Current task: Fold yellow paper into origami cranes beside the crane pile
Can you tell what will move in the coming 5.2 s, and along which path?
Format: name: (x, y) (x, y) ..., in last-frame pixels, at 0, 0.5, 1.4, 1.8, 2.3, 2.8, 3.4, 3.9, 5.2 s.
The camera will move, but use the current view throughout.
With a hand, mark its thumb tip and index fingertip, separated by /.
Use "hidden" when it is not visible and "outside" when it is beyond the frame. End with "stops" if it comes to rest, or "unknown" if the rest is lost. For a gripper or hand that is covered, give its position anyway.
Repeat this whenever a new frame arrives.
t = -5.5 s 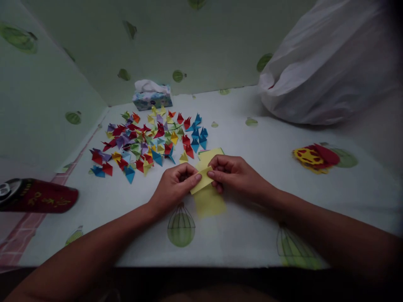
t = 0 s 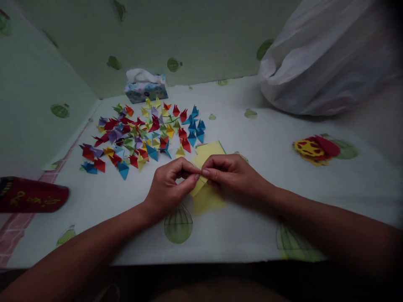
left hand: (200, 175)/(199, 176) (198, 169)/(192, 165) (201, 172)/(197, 179) (202, 177)/(203, 168) (207, 176)/(198, 175) (204, 174)/(197, 171) (203, 174)/(197, 171) (203, 175)/(197, 172) (206, 181)/(198, 175)
right hand: (198, 173)/(204, 179) (206, 153)/(211, 171) (196, 178)/(207, 184) (201, 169)/(211, 182) (199, 171)/(205, 175) (205, 172)/(204, 170) (202, 174)/(205, 176) (202, 171)/(205, 173) (200, 179)/(207, 175)

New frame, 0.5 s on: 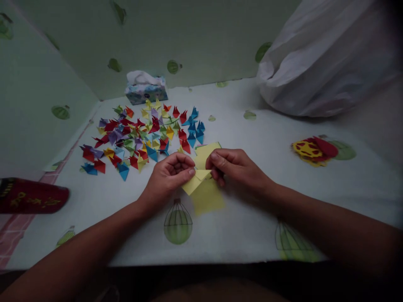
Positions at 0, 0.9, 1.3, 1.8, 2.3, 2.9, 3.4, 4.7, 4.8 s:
folded yellow origami paper: (196, 180) (197, 185) (202, 181) (202, 178) (202, 178) (202, 180) (202, 179) (205, 184) (203, 183)
left hand: (198, 170)/(192, 166) (201, 173)/(197, 180) (202, 178)/(203, 169) (207, 176)/(198, 176) (203, 175)/(197, 172) (202, 175)/(197, 172) (203, 176)/(196, 173) (205, 182)/(198, 176) (203, 180)/(196, 175)
right hand: (206, 154)/(210, 172) (196, 179)/(207, 185) (201, 170)/(211, 182) (199, 172)/(205, 176) (204, 173)/(203, 171) (202, 175)/(204, 177) (201, 172)/(205, 174) (200, 180)/(207, 176) (201, 179)/(206, 176)

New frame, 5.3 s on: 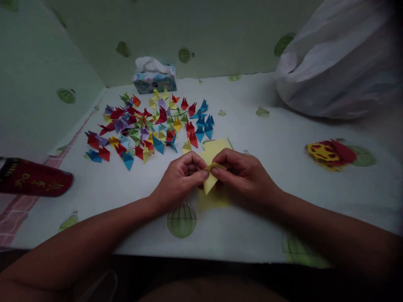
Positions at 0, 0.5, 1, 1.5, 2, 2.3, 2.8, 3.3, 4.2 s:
folded yellow origami paper: (210, 179) (211, 177) (211, 172) (211, 171) (209, 171) (208, 174) (212, 175) (210, 174) (207, 170)
left hand: (213, 174)/(205, 171) (215, 172)/(209, 175) (208, 163)/(210, 166) (212, 170)/(206, 158) (209, 164)/(206, 168) (208, 160)/(206, 170) (214, 167)/(209, 167) (212, 165)/(209, 168) (209, 165)/(201, 167)
right hand: (210, 171)/(216, 174) (214, 169)/(212, 172) (217, 166)/(210, 172) (220, 162)/(213, 168) (221, 165)/(212, 172) (219, 166)/(212, 175) (221, 165)/(213, 172) (221, 166)/(213, 173) (212, 164)/(215, 167)

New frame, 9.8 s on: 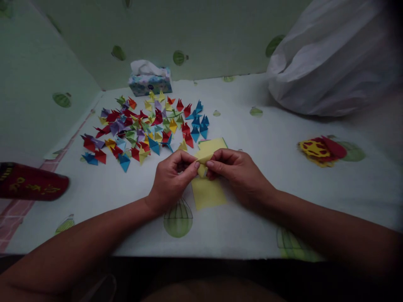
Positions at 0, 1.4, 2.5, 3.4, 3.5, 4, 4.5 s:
left hand: (201, 163)/(196, 166) (202, 165)/(198, 166) (202, 164)/(196, 158) (198, 161)/(194, 158) (199, 162)/(192, 158) (199, 166)/(195, 166) (207, 167)/(201, 165)
right hand: (203, 162)/(210, 167) (204, 160)/(211, 165) (212, 163)/(206, 161) (209, 166)/(204, 168) (207, 166)/(203, 166) (198, 169)/(200, 171) (204, 163)/(205, 165)

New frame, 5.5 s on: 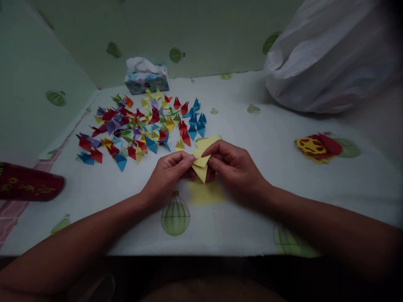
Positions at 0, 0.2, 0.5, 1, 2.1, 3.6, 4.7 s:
folded yellow origami paper: (201, 167) (202, 167) (203, 168) (201, 172) (200, 172) (199, 181) (201, 162)
left hand: (198, 158)/(196, 166) (199, 159)/(198, 167) (202, 161)/(199, 168) (204, 165)/(197, 170) (198, 164)/(196, 170) (199, 174)/(190, 179) (200, 160)/(195, 169)
right hand: (206, 160)/(206, 161) (207, 160)/(206, 160) (208, 160)/(206, 159) (200, 160)/(201, 165) (200, 164)/(204, 174) (198, 175)/(208, 182) (202, 170)/(206, 168)

